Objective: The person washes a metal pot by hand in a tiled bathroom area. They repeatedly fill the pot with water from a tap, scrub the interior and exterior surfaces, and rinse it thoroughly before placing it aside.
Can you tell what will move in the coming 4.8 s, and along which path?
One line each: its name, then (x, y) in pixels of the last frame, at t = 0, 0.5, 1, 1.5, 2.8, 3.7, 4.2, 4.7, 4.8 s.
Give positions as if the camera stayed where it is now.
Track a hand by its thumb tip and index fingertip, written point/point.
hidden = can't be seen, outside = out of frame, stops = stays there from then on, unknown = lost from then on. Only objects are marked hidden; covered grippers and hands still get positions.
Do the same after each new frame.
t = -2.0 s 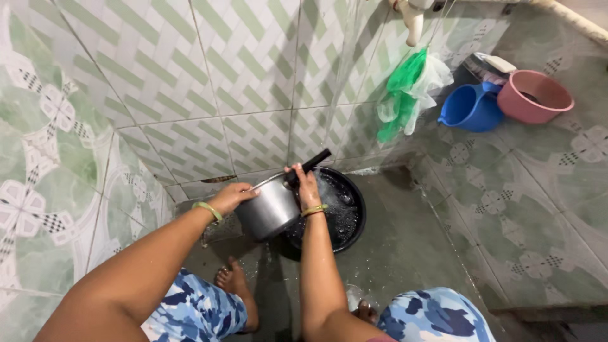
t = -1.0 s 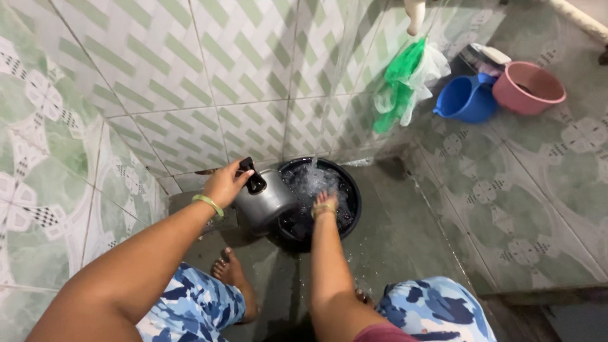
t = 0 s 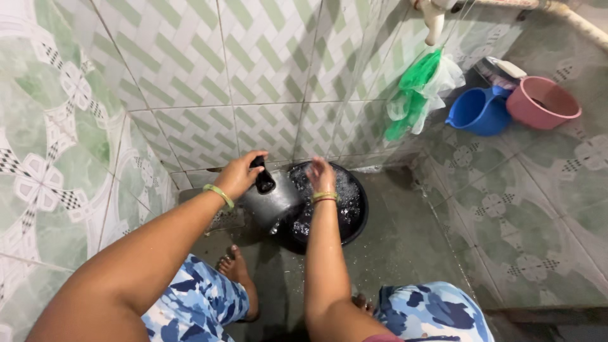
left hand: (263, 169)/(265, 153) (264, 169)/(260, 157) (264, 171)/(258, 157) (265, 171)/(264, 158) (265, 175)/(266, 161) (268, 174)/(266, 160) (270, 177)/(269, 162) (273, 182)/(271, 166) (273, 183)/(272, 166)
right hand: (321, 157)/(316, 153) (330, 205)/(325, 202) (288, 142)/(279, 148) (333, 212)/(328, 211) (332, 213)/(327, 213) (290, 103)/(305, 83) unknown

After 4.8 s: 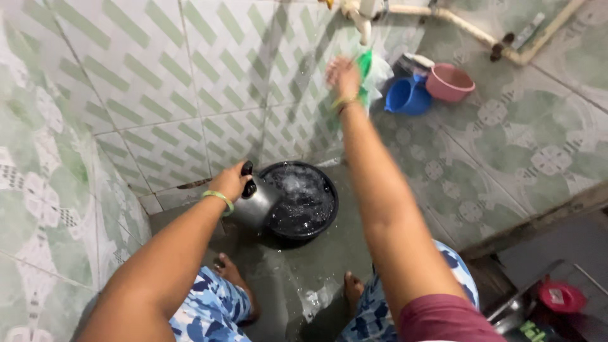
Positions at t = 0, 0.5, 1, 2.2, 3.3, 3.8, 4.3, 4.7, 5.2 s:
metal pot with black handle: (252, 203) (259, 189) (250, 193) (253, 199) (253, 194) stops
left hand: (250, 176)/(246, 163) (252, 173)/(248, 161) (235, 170)/(231, 160) (234, 179)/(235, 178) (227, 204)/(206, 213) (221, 208)/(206, 221) stops
right hand: (339, 55)/(330, 58) (302, 195)/(296, 194) (287, 173)/(280, 170) (262, 186)/(263, 185) (296, 193)/(293, 195) (292, 166)/(288, 166) (237, 167)/(236, 161) (275, 173)/(272, 179) (293, 179)/(284, 178)

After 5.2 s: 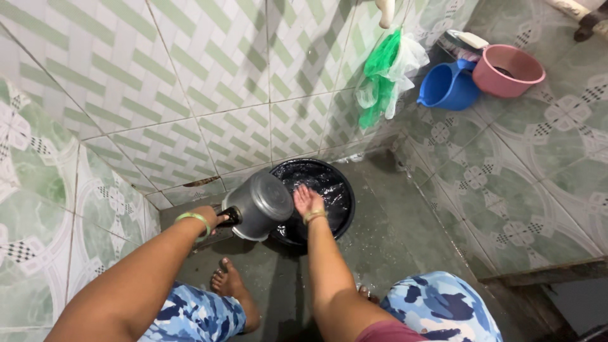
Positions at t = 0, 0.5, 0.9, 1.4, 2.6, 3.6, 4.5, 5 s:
metal pot with black handle: (258, 205) (260, 206) (259, 206) (259, 206) (250, 213) (259, 207) (255, 211) (271, 216)
left hand: (228, 216)/(213, 229) (230, 218)/(215, 220) (229, 218)/(214, 219) (229, 217)/(214, 219) (228, 219)/(213, 223) (229, 221)/(215, 225) (233, 218)/(221, 219) (243, 220)/(230, 221)
right hand: (309, 185)/(299, 183) (280, 180)/(280, 175) (282, 186)/(280, 176) (283, 186)/(281, 176) (246, 188)/(256, 184) (319, 213)/(308, 216) (252, 190)/(251, 180) (303, 182)/(295, 186)

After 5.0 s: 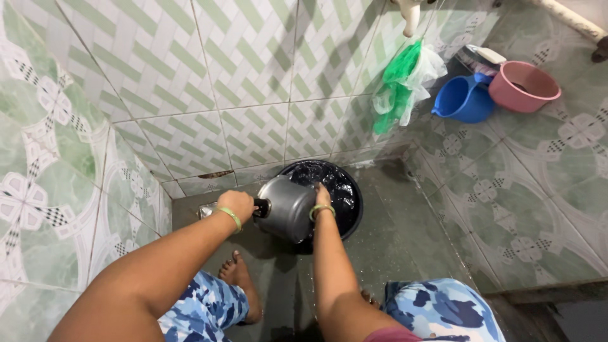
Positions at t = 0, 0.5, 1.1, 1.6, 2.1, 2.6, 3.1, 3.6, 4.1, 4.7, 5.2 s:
metal pot with black handle: (284, 208) (280, 200) (279, 198) (280, 195) (278, 197) (274, 196) (275, 193) (272, 200) (272, 193) (270, 198) (272, 199)
left hand: (256, 209)/(243, 208) (251, 201)/(239, 192) (247, 203)/(239, 193) (245, 201)/(239, 191) (246, 205)/(238, 194) (241, 204)/(233, 194) (240, 204)/(233, 194) (237, 205)/(229, 195) (238, 204)/(232, 195) (236, 205)/(231, 196) (243, 205)/(236, 195)
right hand: (317, 179)/(308, 182) (316, 188)/(311, 187) (299, 166)/(290, 169) (264, 182)/(288, 168) (291, 175)/(293, 185) (290, 178)/(293, 185) (266, 187)/(287, 173) (294, 179)/(295, 188) (262, 190)/(280, 174) (274, 181)/(290, 178) (282, 177)/(292, 176)

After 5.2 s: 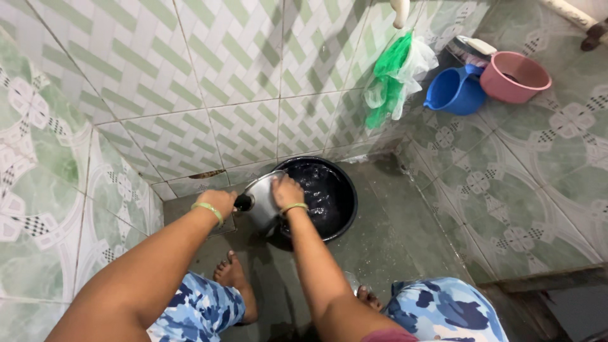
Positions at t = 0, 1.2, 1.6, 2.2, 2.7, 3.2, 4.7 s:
metal pot with black handle: (266, 201) (268, 202) (272, 196) stops
left hand: (236, 208)/(229, 199) (241, 215)/(232, 206) (240, 214)/(232, 207) (243, 216)/(234, 207) (242, 214)/(236, 207) (243, 213)/(236, 204) (245, 226)/(237, 218)
right hand: (274, 178)/(286, 177) (287, 181)/(293, 188) (256, 190)/(272, 172) (328, 206)/(319, 203) (304, 168)/(293, 167) (258, 185)/(279, 169) (310, 176)/(300, 184)

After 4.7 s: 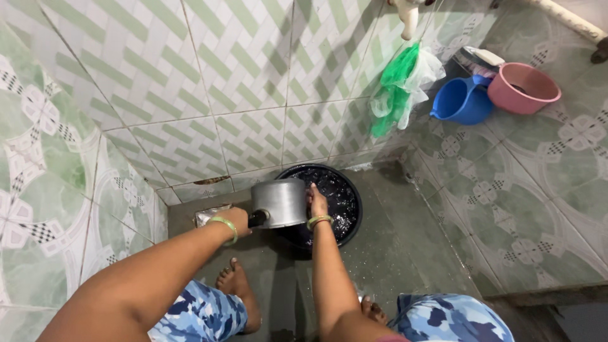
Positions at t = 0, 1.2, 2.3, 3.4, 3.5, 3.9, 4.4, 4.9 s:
metal pot with black handle: (279, 202) (287, 200) (261, 193) (268, 196) (267, 197) (273, 199) (274, 199) (281, 206)
right hand: (314, 181)/(304, 190) (260, 188)/(276, 171) (244, 197)/(266, 171) (296, 170)/(288, 176) (277, 170)/(270, 176) (257, 183)/(285, 167) (297, 167)/(297, 176) (336, 214)/(329, 208)

